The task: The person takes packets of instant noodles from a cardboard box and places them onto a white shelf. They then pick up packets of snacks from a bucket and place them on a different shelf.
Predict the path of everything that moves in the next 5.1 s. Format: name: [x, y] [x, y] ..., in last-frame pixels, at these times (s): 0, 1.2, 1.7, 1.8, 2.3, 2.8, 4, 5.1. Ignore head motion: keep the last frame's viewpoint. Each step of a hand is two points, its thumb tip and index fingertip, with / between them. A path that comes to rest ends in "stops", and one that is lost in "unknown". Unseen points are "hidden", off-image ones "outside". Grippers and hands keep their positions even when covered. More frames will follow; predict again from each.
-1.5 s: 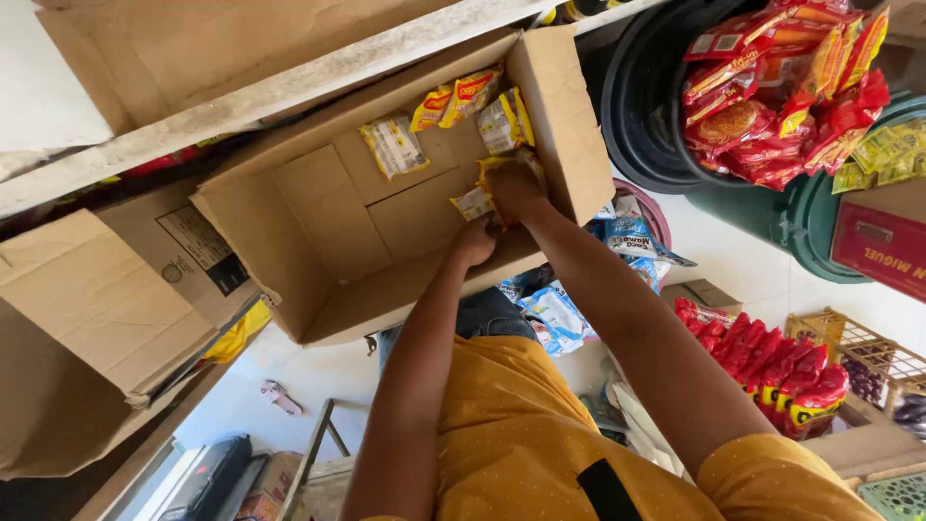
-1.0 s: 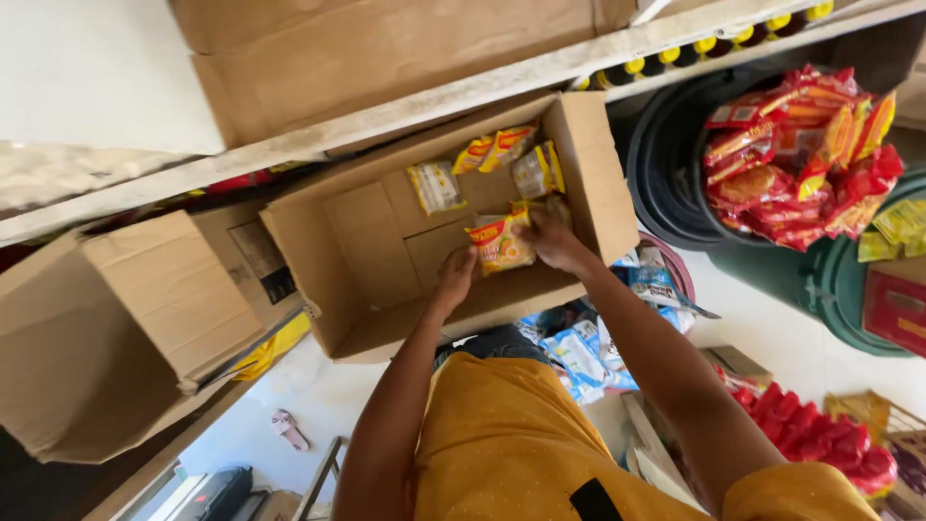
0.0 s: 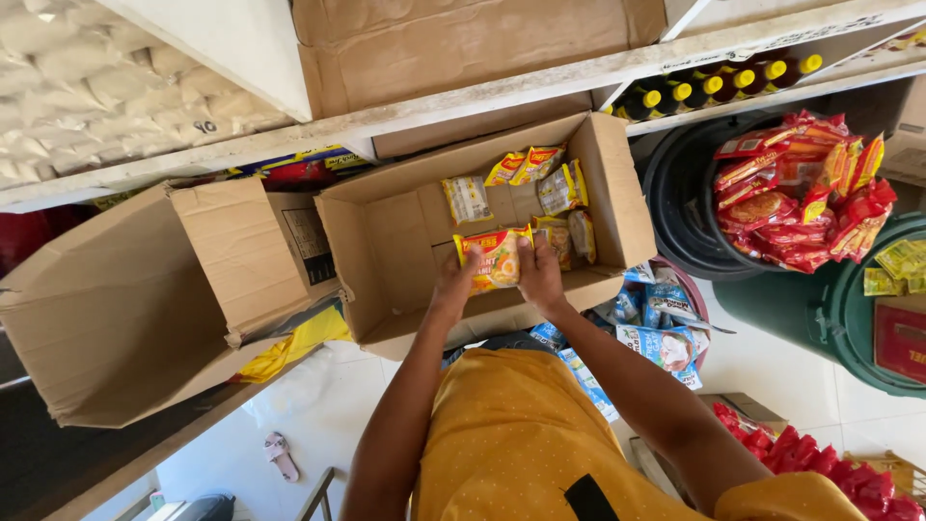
yellow Payless instant noodle packet: [495, 258] [482, 262] [480, 260] [479, 260] [422, 254] [303, 259] hidden hidden
left hand: [467, 242]/[472, 255] [464, 257]/[470, 256] [437, 253]/[458, 256] [457, 270]/[464, 264] [408, 268]/[412, 254] [297, 289]/[288, 262] unknown
right hand: [521, 239]/[513, 250] [522, 230]/[513, 244] [500, 254]/[492, 246] [501, 251]/[492, 245] [458, 274]/[463, 229] [361, 283]/[330, 253] unknown

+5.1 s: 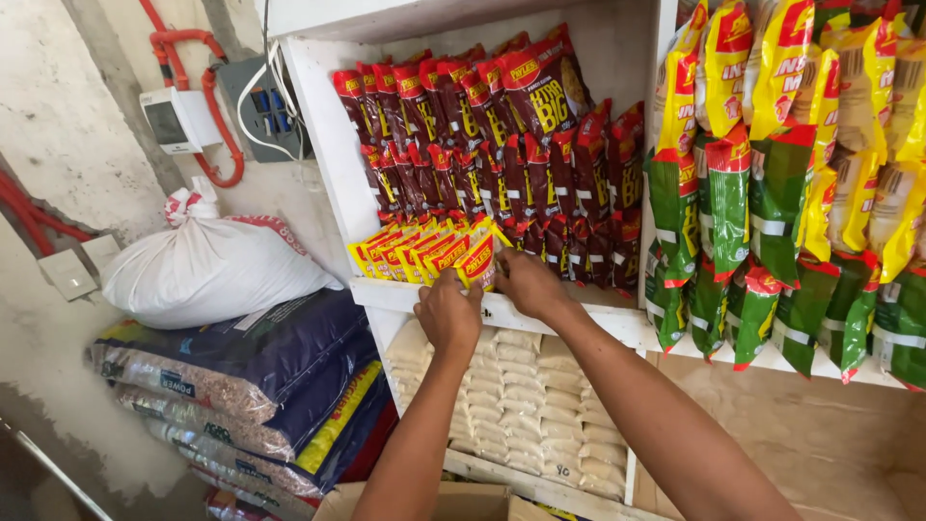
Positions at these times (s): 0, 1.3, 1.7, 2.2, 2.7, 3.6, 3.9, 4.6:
left hand: [478, 287]/[458, 278] [483, 260]/[480, 251] [508, 349]/[498, 326] outside outside outside outside outside
right hand: [493, 278]/[502, 263] [500, 300]/[493, 280] [502, 277]/[508, 268] outside outside outside outside outside

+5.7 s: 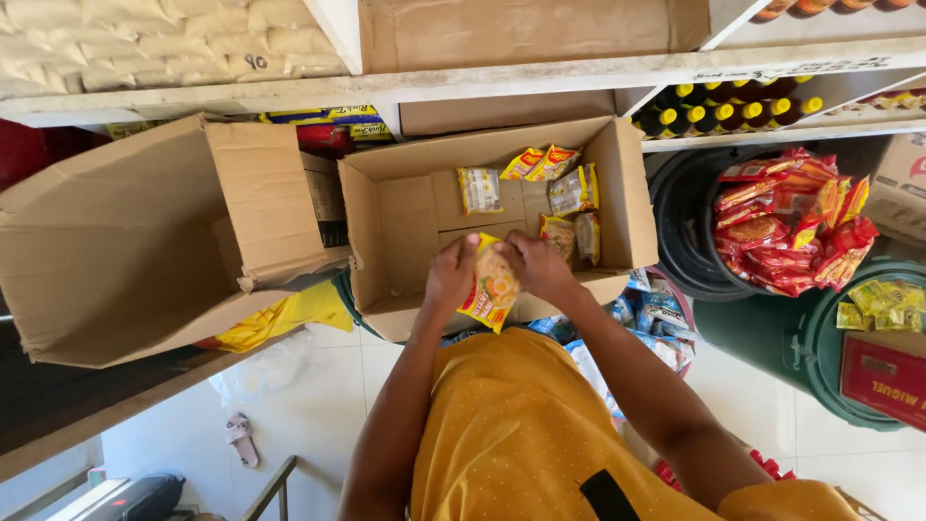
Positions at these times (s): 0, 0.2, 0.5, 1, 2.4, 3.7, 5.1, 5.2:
yellow Payless instant noodle packet: [491, 284] [499, 261] [497, 272] [493, 264] [342, 257] hidden hidden hidden
left hand: [473, 237]/[475, 247] [460, 244]/[470, 254] [487, 270]/[486, 267] [481, 281]/[480, 267] [339, 280]/[343, 263] unknown
right hand: [498, 247]/[513, 253] [529, 232]/[537, 248] [524, 234]/[537, 248] [523, 222]/[533, 237] [388, 275]/[366, 251] unknown

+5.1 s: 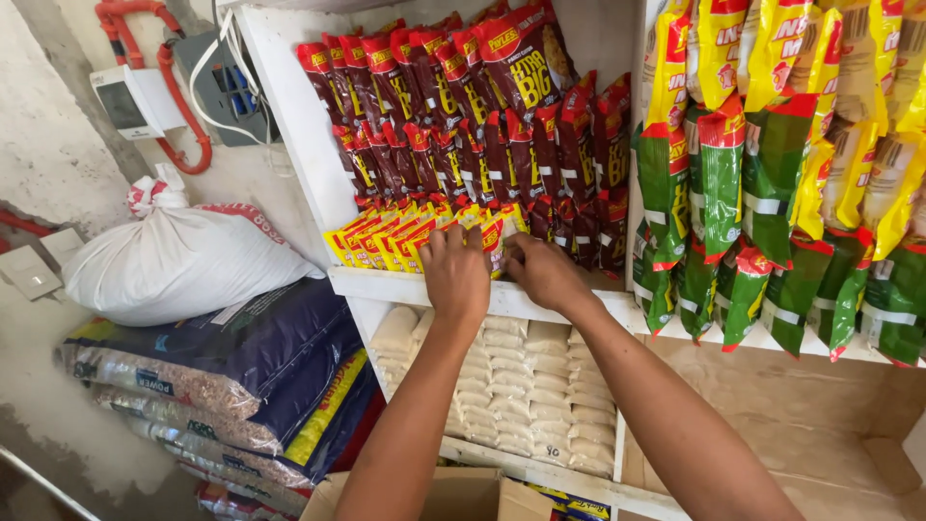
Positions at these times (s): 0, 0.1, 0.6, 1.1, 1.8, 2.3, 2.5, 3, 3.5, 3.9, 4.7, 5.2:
yellow Payless instant noodle packet: [499, 236] [499, 236] [499, 235] [500, 234] [493, 241] [486, 240] [490, 236] [490, 239] [483, 249] hidden hidden hidden
left hand: [476, 249]/[473, 233] [482, 254]/[471, 235] [481, 249]/[472, 225] [482, 246]/[472, 227] [547, 373]/[527, 341] [487, 292]/[472, 262] [490, 259]/[472, 226] [470, 251]/[460, 234] [513, 313]/[480, 275] outside outside outside
right hand: [506, 263]/[508, 247] [504, 264]/[505, 248] [513, 268]/[507, 253] [513, 274]/[501, 254] [512, 250]/[515, 235] [500, 269]/[492, 245] [506, 270]/[490, 254] [514, 269]/[497, 251] [514, 260]/[504, 250] outside outside outside

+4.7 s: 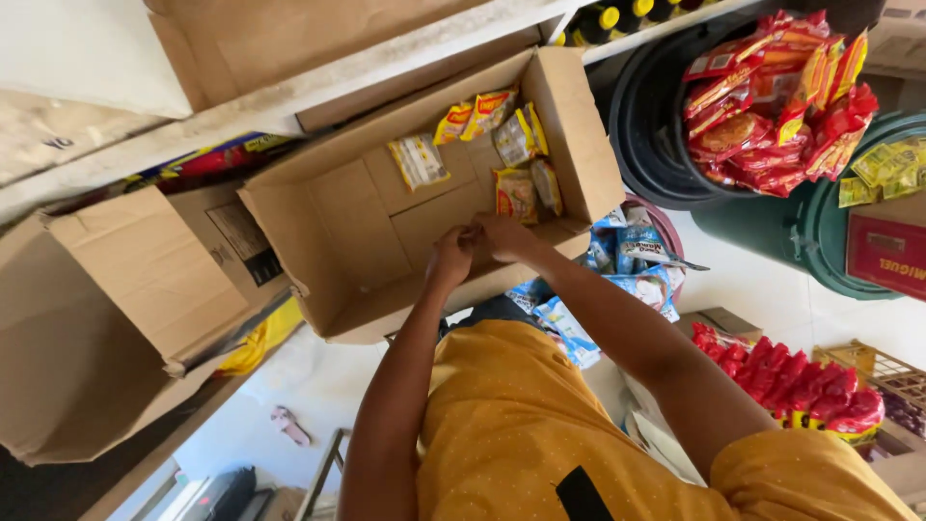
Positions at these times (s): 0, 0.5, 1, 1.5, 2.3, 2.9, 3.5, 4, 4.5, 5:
yellow Payless instant noodle packet: [515, 195] [496, 201] [490, 201] [438, 232] [381, 285] [380, 290] [373, 280] [234, 328] outside outside
left hand: [472, 239]/[471, 232] [477, 246]/[477, 235] [455, 248]/[454, 241] [411, 233]/[421, 238] [321, 276]/[338, 268] [380, 289]/[388, 279] [360, 304]/[364, 283] [262, 330]/[248, 303] [84, 383]/[35, 352] outside
right hand: [469, 239]/[474, 233] [501, 193]/[502, 177] [500, 206]/[500, 192] [464, 205]/[473, 215] [417, 236]/[417, 243] [402, 228]/[417, 243] [426, 190]/[438, 212] [320, 317]/[281, 306] [154, 364]/[67, 368] outside

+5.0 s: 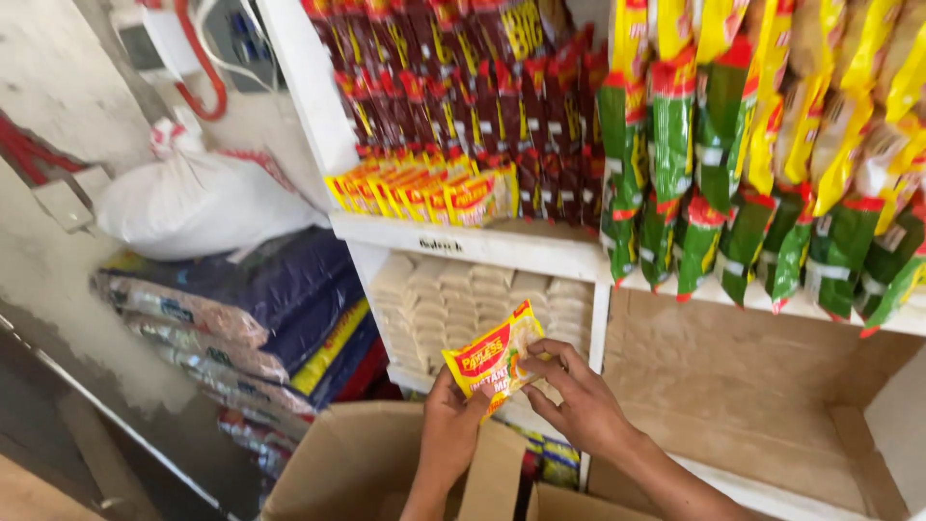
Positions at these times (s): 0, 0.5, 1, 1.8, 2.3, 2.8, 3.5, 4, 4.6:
yellow Payless instant noodle packet: [496, 357] [500, 243] [474, 235] [514, 203] [519, 205] [514, 210] [502, 207] [501, 219] [506, 218]
left hand: [489, 385]/[483, 359] [493, 272]/[487, 247] [464, 257]/[460, 237] [509, 222]/[504, 207] [510, 223]/[497, 199] [508, 222]/[477, 193] [498, 212]/[475, 189] [477, 231]/[467, 233] [454, 229]/[445, 227]
right hand: [529, 395]/[523, 365] [525, 279]/[525, 251] [518, 256]/[545, 213] [565, 172]/[538, 180] [525, 218]/[555, 179] [524, 228]/[541, 186] [512, 220]/[511, 184] [503, 222]/[513, 203] [503, 221]/[516, 203]

